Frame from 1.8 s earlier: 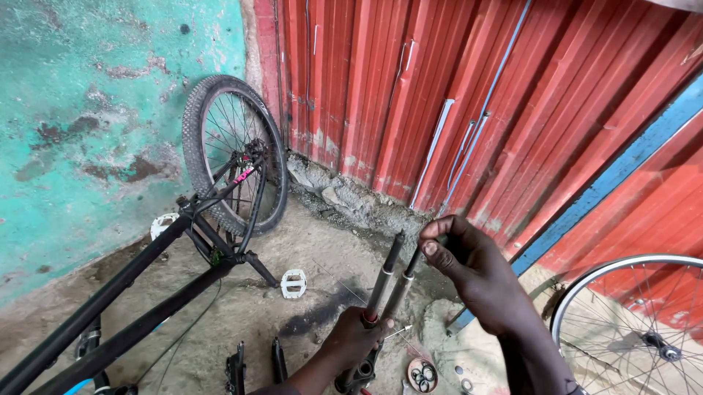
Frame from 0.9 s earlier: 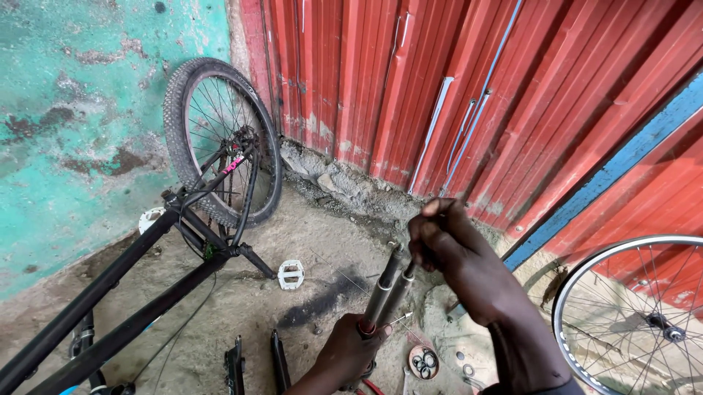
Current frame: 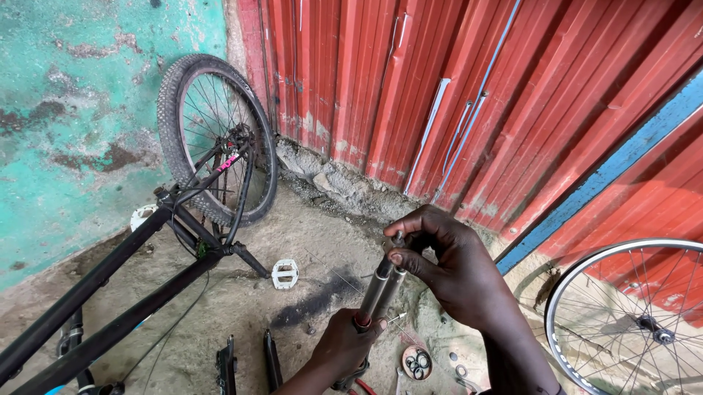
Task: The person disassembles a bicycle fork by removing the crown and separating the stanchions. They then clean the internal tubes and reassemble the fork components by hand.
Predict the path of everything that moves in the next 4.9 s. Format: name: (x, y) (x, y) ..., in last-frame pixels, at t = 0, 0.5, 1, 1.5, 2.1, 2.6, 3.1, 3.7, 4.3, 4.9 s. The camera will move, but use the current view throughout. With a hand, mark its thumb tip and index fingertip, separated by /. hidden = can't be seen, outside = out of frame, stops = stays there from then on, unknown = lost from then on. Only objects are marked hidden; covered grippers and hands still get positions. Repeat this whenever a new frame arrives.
silver fork stanchions with black crown: (373, 296) (371, 292) (372, 295) (370, 291) (373, 292) (375, 288) (376, 293) (378, 290) (378, 290) (357, 288)
small tan rubber bumper ring: (393, 246) (383, 261) (384, 260) (380, 258) (390, 243) (419, 210) (414, 215) (412, 216) (400, 233) (370, 245)
left hand: (381, 325)/(374, 341) (381, 322)/(372, 339) (381, 324)/(369, 339) (380, 322)/(370, 336) (383, 319)/(375, 336) (382, 319)/(373, 333) (384, 322)/(382, 328) (386, 322)/(384, 328) (385, 319)/(379, 334) (372, 314)/(363, 330)
right hand: (394, 259)/(387, 242) (388, 277)/(381, 250) (392, 270)/(392, 259) (387, 267)/(380, 257) (384, 248)/(378, 244) (434, 214)/(417, 194) (429, 214)/(410, 198) (425, 215)/(409, 202) (401, 242)/(394, 229) (368, 264)/(371, 259)

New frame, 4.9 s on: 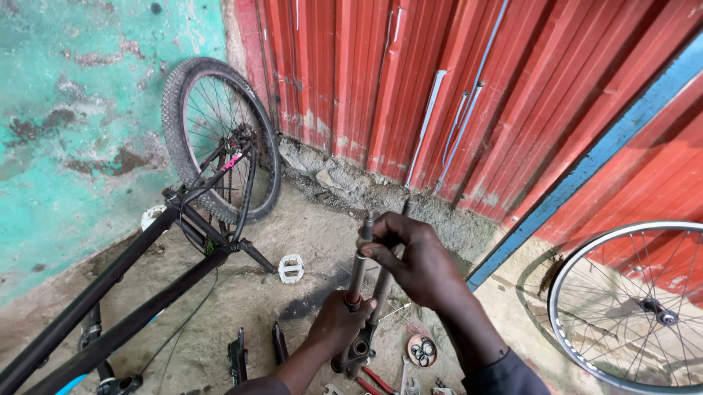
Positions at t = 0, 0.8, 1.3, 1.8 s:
silver fork stanchions with black crown: (357, 281) (353, 285) (331, 277) (342, 280)
small tan rubber bumper ring: (365, 236) (360, 250) (326, 232) (338, 229)
left hand: (372, 305)/(364, 321) (371, 313)/(360, 325) (356, 311)/(342, 316) (362, 317)/(355, 318)
right hand: (364, 254)/(367, 249) (363, 275)/(356, 242) (402, 341)/(401, 324) (350, 375)/(356, 346)

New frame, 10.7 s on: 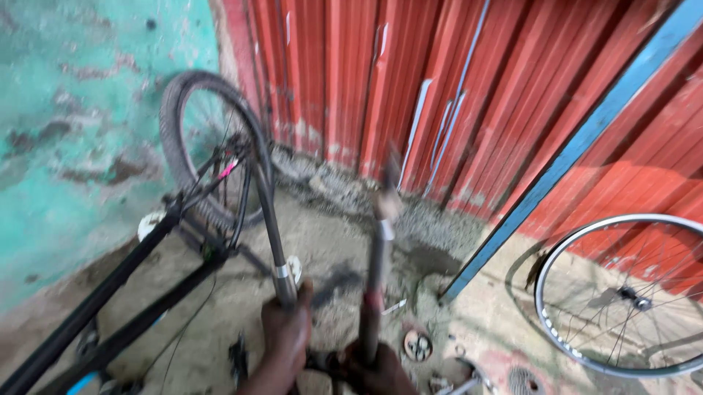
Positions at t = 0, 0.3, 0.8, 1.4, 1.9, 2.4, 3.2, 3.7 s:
silver fork stanchions with black crown: (371, 313) (372, 274) (403, 270) (408, 263) (415, 242) (395, 261) (371, 283) (363, 307)
small tan rubber bumper ring: (387, 205) (389, 189) (393, 162) (399, 125) (412, 92) (369, 117) (361, 169) (347, 213)
black fork lower legs: (238, 365) (238, 365) outside (275, 321) (265, 275) (269, 265) (271, 288) (304, 342)
left hand: (307, 284)/(308, 309) (309, 267)/(310, 288) outside (288, 308)/(274, 332) (210, 266)/(289, 267) (286, 258)/(294, 265) (293, 282)/(295, 282) (322, 356)/(324, 358)
right hand: (346, 368)/(350, 364) (367, 338)/(379, 356) (385, 331)/(391, 359) (394, 323)/(399, 349) (396, 306)/(393, 315) (379, 329)/(386, 338) (357, 320)/(365, 340) (356, 343)/(363, 365)

